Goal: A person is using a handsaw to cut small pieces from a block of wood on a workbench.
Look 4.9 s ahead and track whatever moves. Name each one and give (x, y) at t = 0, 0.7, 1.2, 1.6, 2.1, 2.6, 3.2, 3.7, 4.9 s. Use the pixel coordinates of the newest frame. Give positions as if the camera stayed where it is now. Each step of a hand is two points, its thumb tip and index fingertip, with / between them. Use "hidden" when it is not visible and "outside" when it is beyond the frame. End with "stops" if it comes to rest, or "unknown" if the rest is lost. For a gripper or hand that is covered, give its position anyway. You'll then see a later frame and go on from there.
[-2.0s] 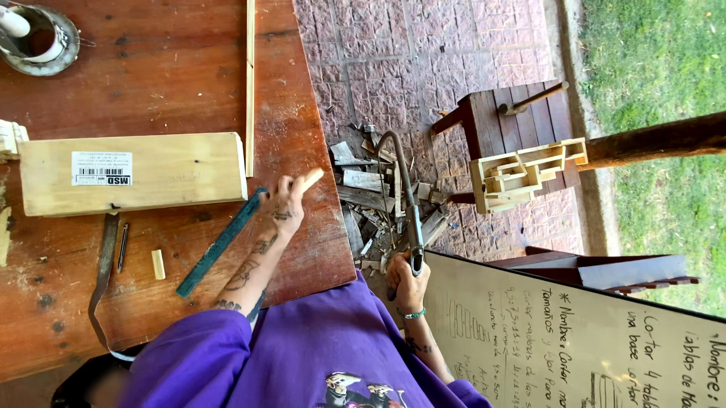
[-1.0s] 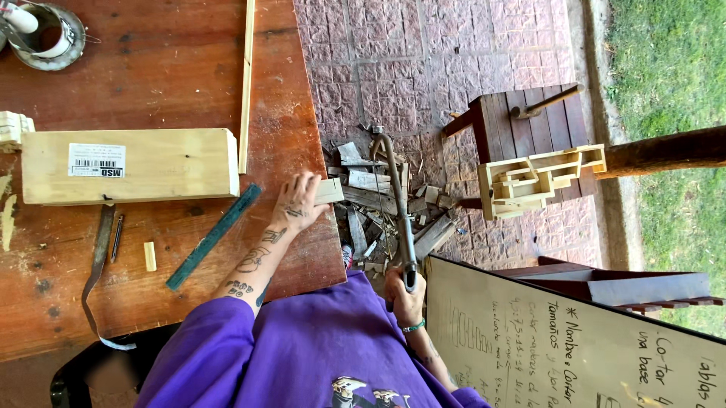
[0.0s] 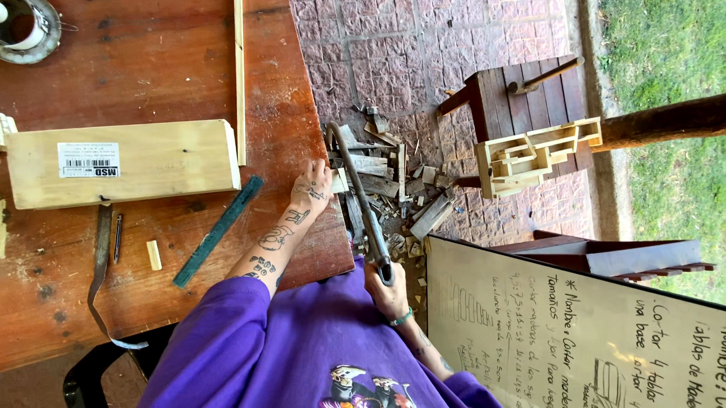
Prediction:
metal hacksaw: (361, 198) (355, 184) (361, 197) (363, 200) (357, 187) (346, 157) (366, 187) (346, 152) (347, 150)
right hand: (365, 272)/(371, 291) (350, 245)/(355, 256) (365, 273)/(367, 286) (372, 276)/(374, 289) (355, 250)/(360, 261) (342, 208)/(346, 220) (363, 255)/(367, 269) (340, 199)/(346, 213) (346, 201)/(348, 211)

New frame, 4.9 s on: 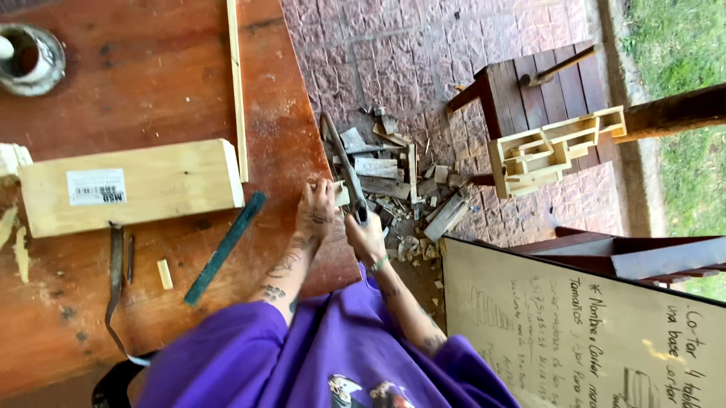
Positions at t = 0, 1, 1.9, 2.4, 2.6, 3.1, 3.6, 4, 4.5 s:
metal hacksaw: (346, 165) (356, 198) (345, 164) (349, 168) (346, 164) (355, 173) (395, 180) (420, 187) (458, 249)
small pale wood block: (339, 194) (340, 192) (340, 199) (339, 201) (340, 199) (342, 206) (356, 217) (353, 254) (361, 319)
left hand: (338, 208)/(327, 182) (339, 206)/(327, 184) (333, 204)/(329, 182) (336, 215)/(328, 187) (339, 216)/(329, 185) (340, 221)/(332, 193) (357, 224)/(354, 217) (325, 268)/(341, 253) (326, 328)/(329, 330)
right hand: (347, 218)/(350, 228) (361, 268)/(365, 278) (345, 213)/(350, 227) (349, 225)/(349, 238) (347, 224)/(349, 237) (356, 235)/(357, 245) (385, 283)/(389, 307) (429, 358)/(444, 374) outside

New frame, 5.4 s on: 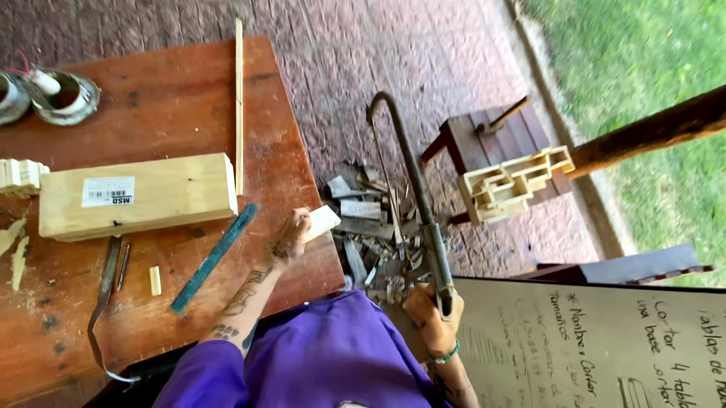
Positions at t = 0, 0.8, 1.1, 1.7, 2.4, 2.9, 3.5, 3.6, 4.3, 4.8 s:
metal hacksaw: (419, 193) (364, 222) (357, 216) (344, 208) (338, 196) (341, 201) (339, 199) (341, 203) (340, 212) (339, 199)
small pale wood block: (319, 222) (332, 228) (330, 232) (325, 221) stops
left hand: (308, 230)/(308, 226) (334, 242)/(328, 228) (336, 242)/(326, 230) (331, 231)/(322, 218) stops
right hand: (415, 290)/(431, 314) (365, 302)/(371, 314) (357, 292)/(363, 304) (348, 283)/(356, 292) (345, 265)/(351, 278) (345, 268)/(351, 281) (346, 267)/(348, 282) (350, 273)/(353, 286) (348, 285)/(356, 296) (351, 271)/(351, 282)

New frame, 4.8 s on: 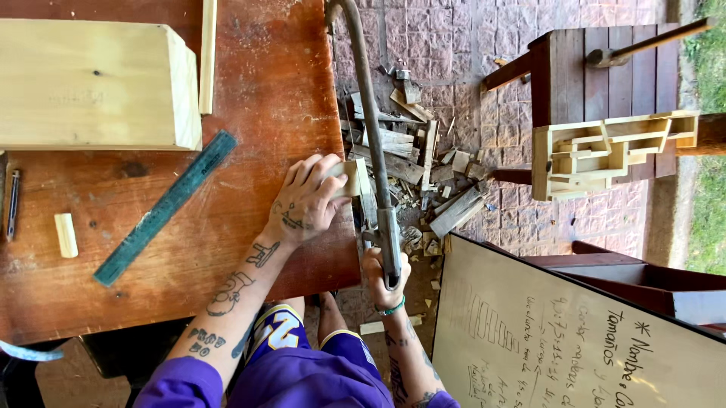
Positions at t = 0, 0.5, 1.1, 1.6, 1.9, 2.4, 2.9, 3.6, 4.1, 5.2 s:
metal hacksaw: (374, 142) (376, 148) (453, 173) (444, 186) (444, 184) (415, 203) (438, 200) (403, 201) (393, 202) (396, 182)
small pale wood block: (349, 179) (349, 181) (355, 200) (342, 205) (340, 199) (351, 192) (347, 195) (356, 202) (354, 198) (355, 218)
left hand: (351, 196)/(342, 179) (351, 199)/(342, 181) (344, 205)/(351, 203) (346, 222)/(350, 221) (350, 219)/(347, 219) (355, 214)/(349, 180) (350, 193)/(343, 179) (364, 213)/(351, 200) (347, 208)/(344, 194) (351, 213)/(353, 210)
right hand: (372, 260)/(369, 272) (373, 268)/(373, 285) (427, 298)/(439, 317) (428, 301)/(443, 314) (427, 305)/(435, 318) (406, 324)/(426, 336) (420, 338)/(426, 349) (401, 346)/(409, 352) (392, 343)/(406, 353) (379, 310)/(400, 326)

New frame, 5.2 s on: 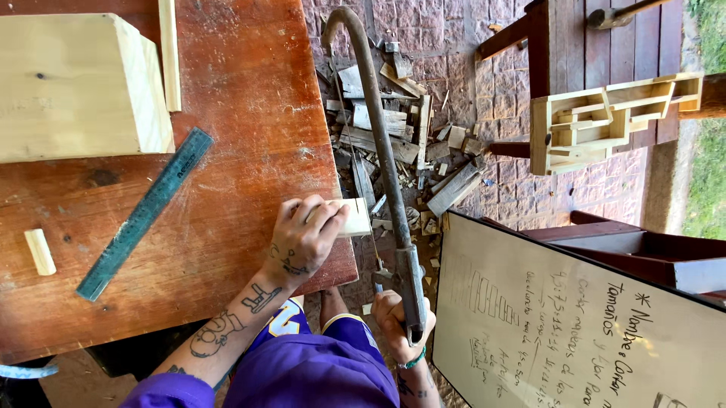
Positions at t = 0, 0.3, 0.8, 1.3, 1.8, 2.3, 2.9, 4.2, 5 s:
metal hacksaw: (389, 176) (384, 173) (380, 167) (379, 160) (378, 157) (383, 163) (378, 160) (485, 184) (387, 192)
small pale wood block: (347, 218) (351, 219) (353, 219) (351, 215) (349, 212) (350, 207) (346, 202) (331, 183) (337, 178)
left hand: (343, 212)/(345, 209) (350, 229)/(347, 207) (349, 227)/(347, 209) (345, 206)/(342, 208) (345, 210)/(341, 201) (347, 212)/(339, 199) (344, 205)/(336, 199) (339, 197)/(326, 168) (343, 205)/(325, 174)
right hand: (378, 313)/(400, 327) (378, 309)/(395, 319) (371, 298)/(389, 309) (373, 298)/(389, 307) (368, 296)/(385, 308) (367, 302)/(388, 319) (370, 307)/(392, 320) (450, 364)/(451, 366) (384, 328)/(409, 341)

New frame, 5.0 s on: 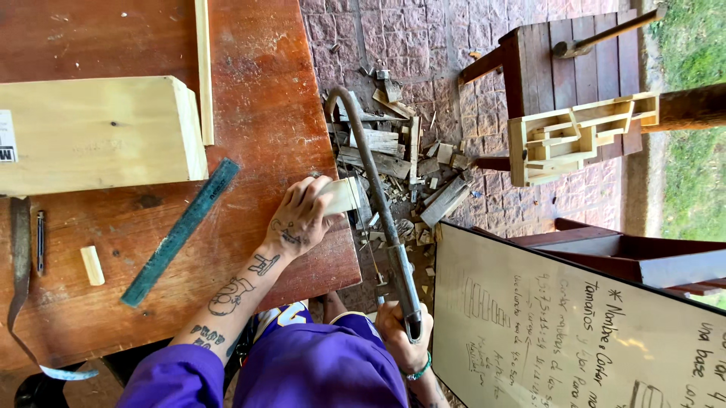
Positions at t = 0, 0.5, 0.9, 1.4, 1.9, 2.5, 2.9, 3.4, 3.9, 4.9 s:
metal hacksaw: (380, 206) (379, 204) (375, 172) (370, 177) (373, 192) (370, 166) (369, 184) (388, 185) (364, 146) (368, 176)
small pale wood block: (339, 196) (343, 194) (344, 195) (339, 196) (340, 193) (339, 196) (337, 192) (334, 180) (339, 189) (341, 185)
left hand: (345, 218)/(329, 193) (346, 216)/(335, 192) (344, 210)/(340, 191) (342, 212)/(338, 193) (339, 211)/(343, 187) (341, 213)/(337, 194) (340, 211)/(336, 191) (339, 199)/(331, 184) (340, 206)/(336, 193) (343, 196)/(337, 190)
right hand: (382, 317)/(402, 327) (382, 310)/(400, 325) (372, 263)/(384, 283) (373, 272)/(381, 297) (382, 293)/(379, 315) (358, 246)/(357, 262) (357, 278)/(359, 294) (388, 287)/(390, 316) (358, 221)/(358, 235) (369, 273)/(375, 283)

